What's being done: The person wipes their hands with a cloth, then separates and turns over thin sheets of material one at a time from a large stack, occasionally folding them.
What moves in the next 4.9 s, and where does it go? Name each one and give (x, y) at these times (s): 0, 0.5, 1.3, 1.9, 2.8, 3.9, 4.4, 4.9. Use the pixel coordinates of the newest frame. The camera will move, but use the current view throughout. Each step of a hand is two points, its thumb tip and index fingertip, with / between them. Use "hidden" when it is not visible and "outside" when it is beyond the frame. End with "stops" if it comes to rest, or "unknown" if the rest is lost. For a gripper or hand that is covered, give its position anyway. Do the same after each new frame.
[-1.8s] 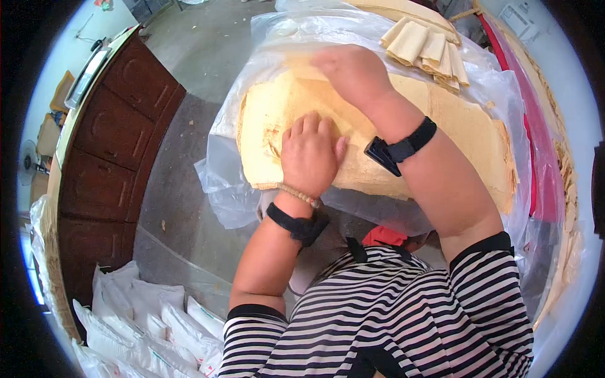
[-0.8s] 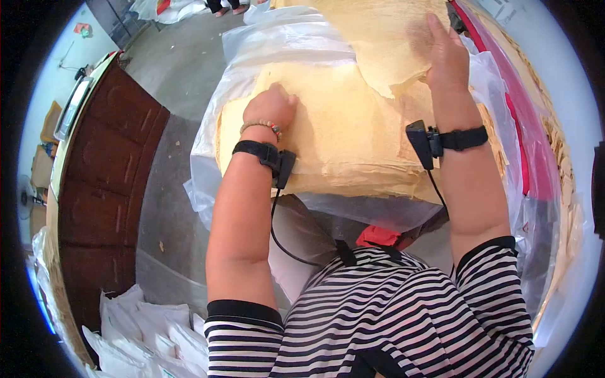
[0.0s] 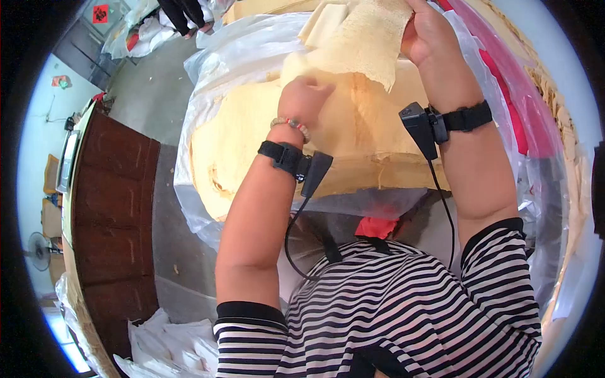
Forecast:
thin pale yellow sheet: (357, 49) (410, 84) (431, 115) (418, 110) (415, 68) (393, 112) (387, 123) (387, 123)
left hand: (330, 90)/(314, 86) (349, 108)/(334, 82) (386, 82)/(377, 66) (378, 87)/(365, 80) (383, 87)/(378, 85) (322, 123)/(296, 107) (368, 181)/(395, 147) (401, 182)/(418, 159)
right hand: outside (464, 80)/(460, 76) (467, 152)/(475, 143) (440, 154)/(440, 136) (461, 83)/(457, 89) (365, 159)/(362, 145) (434, 188)/(423, 192) (429, 197)/(415, 187)

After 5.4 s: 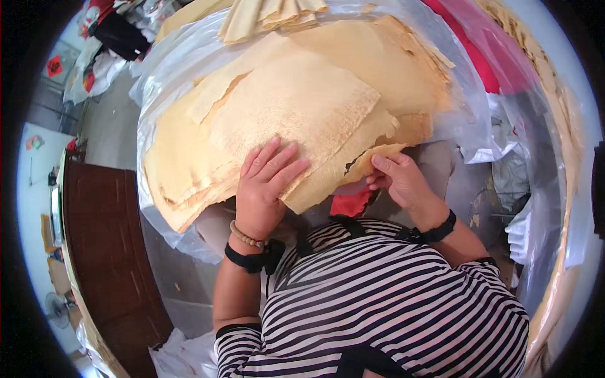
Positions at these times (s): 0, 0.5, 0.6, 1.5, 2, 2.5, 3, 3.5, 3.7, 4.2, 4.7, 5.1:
thin pale yellow sheet: (288, 109) (255, 113) (248, 116) (257, 111) (253, 115) (260, 105) (265, 105) (276, 104) (267, 116) (250, 11) stops
torn yellow strip of sheet: (373, 161) (304, 117) (297, 126) hidden hidden hidden hidden hidden hidden hidden hidden hidden
left hand: (279, 181)/(304, 161) (250, 190)/(272, 158) (248, 193)/(269, 161) (207, 146)/(204, 157) (205, 134)/(180, 118) (220, 158)/(215, 134) (204, 133)/(198, 142) (234, 114)/(237, 90) (235, 100)/(231, 87) outside (311, 210)/(316, 201) (304, 233)/(303, 232)
right hand: (376, 155)/(367, 158) (302, 83)/(307, 94) (289, 73)/(291, 83) (306, 105)/(302, 73) (307, 121)/(282, 94) (322, 90)/(303, 80) (297, 66)/(312, 68) (287, 83)/(280, 59) (294, 88)/(283, 62) (379, 170)/(370, 163) (336, 201)/(328, 196) (341, 203)/(338, 195)

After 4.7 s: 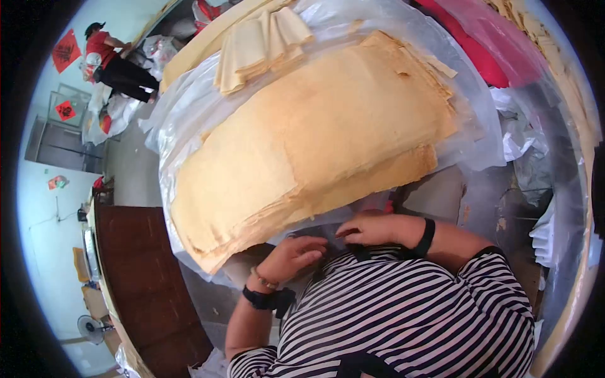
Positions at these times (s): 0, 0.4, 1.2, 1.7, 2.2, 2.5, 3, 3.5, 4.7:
thin pale yellow sheet with small holes: (284, 142) (284, 142) (284, 142) (208, 188) (206, 164) (199, 143) (203, 120) (202, 103) outside
left hand: (319, 256)/(324, 246) (321, 269)/(321, 267) (205, 259)/(202, 253) (184, 252)/(184, 240) (193, 243)/(189, 234) (181, 231)/(175, 226) (192, 205)/(189, 201) (189, 194)/(180, 192) (230, 169)/(210, 135)
right hand: (345, 243)/(339, 236) (355, 236)/(353, 227) (233, 275)/(222, 265) (206, 238)/(197, 226) (178, 198)/(186, 193) (169, 183)/(179, 174) (155, 157)/(164, 145) (134, 143)/(143, 130) unknown

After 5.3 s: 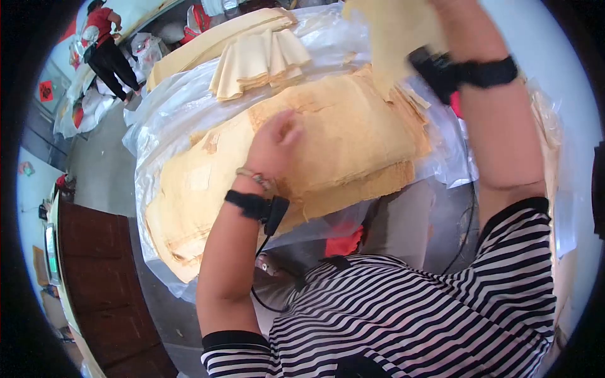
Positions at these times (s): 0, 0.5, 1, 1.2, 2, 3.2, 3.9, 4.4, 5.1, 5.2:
thin pale yellow sheet with small holes: (291, 105) (259, 158) (230, 192) (236, 182) (241, 181) (242, 179) (242, 180) (240, 188) stops
small orange-brown scrap: hidden hidden hidden hidden hidden (295, 87) (257, 86) (253, 178) stops

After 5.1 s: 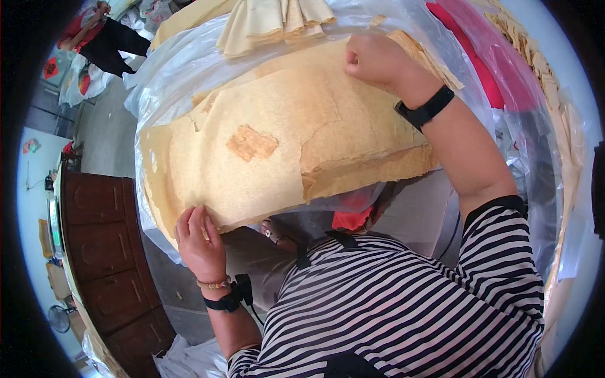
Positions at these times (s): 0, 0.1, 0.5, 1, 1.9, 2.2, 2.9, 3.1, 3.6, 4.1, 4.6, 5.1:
thin pale yellow sheet with small holes: (241, 156) (242, 156) (240, 156) (209, 173) (238, 166) (239, 169) (227, 184) (239, 185) (235, 179) (208, 187) (226, 157) (236, 152)
pale yellow scrap: hidden hidden (390, 29) (226, 163) (226, 163) (226, 163) (226, 163) (226, 163) (226, 163) (226, 163) (226, 163) hidden
left hand: (206, 218)/(201, 208) (206, 218)/(201, 208) (207, 220)/(201, 208) (230, 229)/(220, 209) (223, 104)/(222, 89) (233, 104)/(222, 98) (156, 220)/(141, 214) (198, 257)/(201, 251) (196, 238)/(195, 227) (166, 230)/(165, 227) (200, 184)/(192, 168) (220, 170)/(213, 152)
right hand: (352, 63)/(357, 60) (352, 61)/(356, 60) (391, 34)/(391, 37) (266, 156)/(269, 149) (308, 203)/(305, 205) (294, 199)/(297, 211) (312, 172)/(300, 181) (339, 163)/(322, 171) (327, 170)/(320, 175) (266, 176)/(273, 159) (270, 135)/(296, 89) (276, 117)/(270, 78)

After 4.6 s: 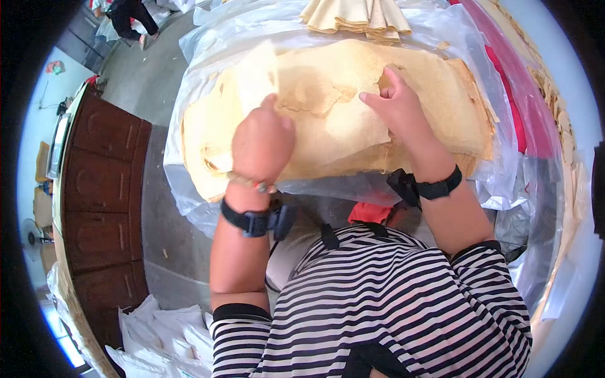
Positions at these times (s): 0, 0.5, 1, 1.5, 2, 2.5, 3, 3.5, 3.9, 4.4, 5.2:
thin pale yellow sheet with small holes: (312, 104) (322, 103) (317, 104) (321, 108) (313, 100) (300, 109) (320, 109) (374, 129) (378, 114) (378, 106) (390, 100)
left hand: (280, 117)/(271, 102) (303, 112)/(299, 94) (302, 113)/(305, 93) (304, 111)/(304, 93) (303, 96)/(300, 90) (268, 115)/(280, 93) (296, 167)/(312, 139) (313, 182)/(342, 130) (311, 122)/(311, 126) (304, 134)/(304, 92) (326, 92)/(330, 76)
right hand: (361, 99)/(385, 73) (365, 87)/(369, 55) (339, 87)/(334, 61) (375, 88)/(368, 68) (342, 111)/(330, 88) (322, 115)/(322, 79) (358, 174)/(342, 136) (433, 155)/(425, 145) (437, 120)/(438, 134) (430, 108)/(436, 122) (425, 108)/(438, 81)

